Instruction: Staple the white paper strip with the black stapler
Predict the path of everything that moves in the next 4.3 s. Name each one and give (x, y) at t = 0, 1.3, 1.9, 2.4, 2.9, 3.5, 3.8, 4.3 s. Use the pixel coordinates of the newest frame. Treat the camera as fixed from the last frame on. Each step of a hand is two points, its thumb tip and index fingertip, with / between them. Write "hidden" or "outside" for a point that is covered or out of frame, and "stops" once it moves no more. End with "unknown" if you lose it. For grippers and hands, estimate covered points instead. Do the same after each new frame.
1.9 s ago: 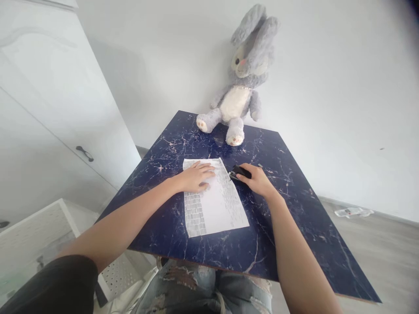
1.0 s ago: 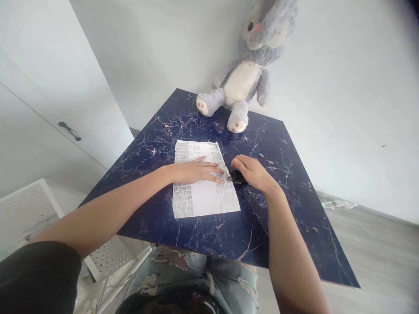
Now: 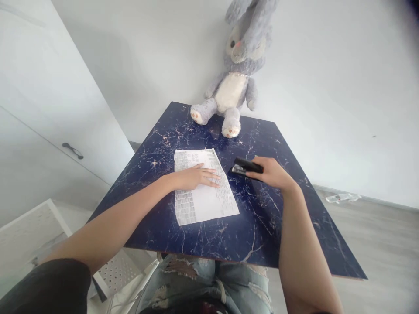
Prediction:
black stapler: (247, 167) (259, 189) (183, 167) (178, 165) (177, 167) (174, 164) (167, 151) (185, 172)
white printed paper: (204, 188) (254, 209) (182, 188) stops
left hand: (197, 180)/(219, 190) (171, 151)/(176, 153) (161, 147)/(165, 147) (161, 147)/(165, 146) (166, 138)/(174, 139) (162, 137)/(171, 135) (163, 135)/(172, 134) (148, 134)/(154, 132)
right hand: (244, 171)/(251, 170) (246, 163)/(246, 154) (188, 145)/(188, 137) (186, 157)/(177, 151) (177, 183)/(178, 169) (175, 171)/(179, 166) (179, 158)/(169, 151) (183, 178)/(186, 176)

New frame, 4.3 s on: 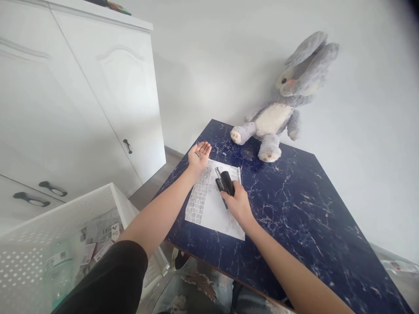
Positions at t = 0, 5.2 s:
black stapler: (226, 185) (226, 194)
left hand: (198, 144)/(203, 144) (170, 150)/(174, 151)

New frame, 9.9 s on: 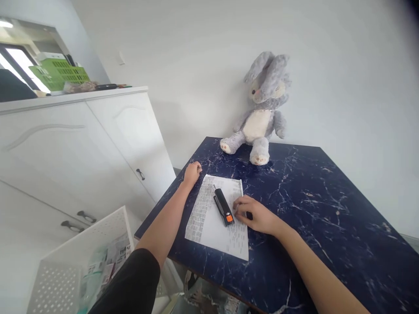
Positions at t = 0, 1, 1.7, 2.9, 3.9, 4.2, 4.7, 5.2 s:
black stapler: (223, 206) (223, 206) (221, 203) (243, 194) (244, 195) (241, 199) (233, 197) (225, 212)
left hand: (200, 170)/(202, 169) (200, 165)/(205, 161) (207, 162)/(210, 160) (230, 192)/(233, 187) (223, 193)/(231, 187) (230, 204)/(240, 192) (222, 175)/(224, 178) (202, 168)/(205, 170)
right hand: (239, 215)/(239, 220) (238, 211)/(241, 217) (223, 214)/(225, 193) (246, 196)/(244, 189) (246, 197)/(245, 191) (243, 201)/(240, 194) (233, 201)/(234, 194) (225, 215)/(231, 215)

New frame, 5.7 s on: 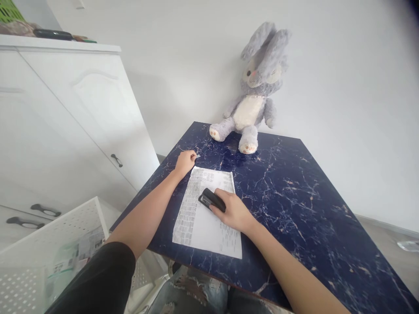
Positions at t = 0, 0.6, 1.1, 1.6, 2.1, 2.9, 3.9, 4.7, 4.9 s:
black stapler: (213, 201) (215, 206) (214, 206) (212, 201) (227, 199) (240, 205) stops
left hand: (193, 157)/(197, 158) (191, 155)/(197, 156) (195, 157)/(199, 156) (195, 158)/(199, 155) (198, 157)/(203, 157) (221, 172)/(228, 174) stops
right hand: (212, 207)/(219, 206) (220, 192)/(221, 196) (219, 190)/(216, 194) (213, 211)/(206, 197) (228, 207)/(223, 198) (257, 215)/(239, 202) stops

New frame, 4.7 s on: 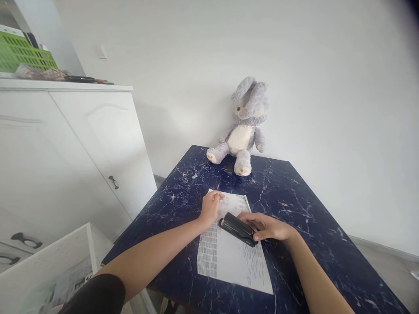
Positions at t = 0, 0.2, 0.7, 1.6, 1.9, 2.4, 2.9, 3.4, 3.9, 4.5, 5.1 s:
black stapler: (238, 229) (237, 230) (236, 227) (232, 222) (251, 213) (266, 220) (264, 226) (263, 228) (266, 231) (263, 232) (261, 230)
left hand: (217, 195)/(225, 199) (217, 195)/(224, 199) (218, 193)/(225, 198) (214, 186)/(225, 199) (222, 194)/(227, 199) (245, 233)/(244, 211) (243, 231)/(252, 218) (242, 233)/(253, 222) (250, 244)/(257, 227) (253, 250)/(259, 234) (254, 250)/(255, 229)
right hand: (257, 241)/(237, 229) (257, 241)/(237, 228) (255, 241)/(238, 228) (227, 227)/(232, 227) (247, 210)/(251, 211) (270, 227)/(268, 225) (267, 231)/(259, 225) (262, 235)/(259, 229) (265, 242)/(255, 224) (261, 242)/(254, 225) (248, 238)/(254, 226)

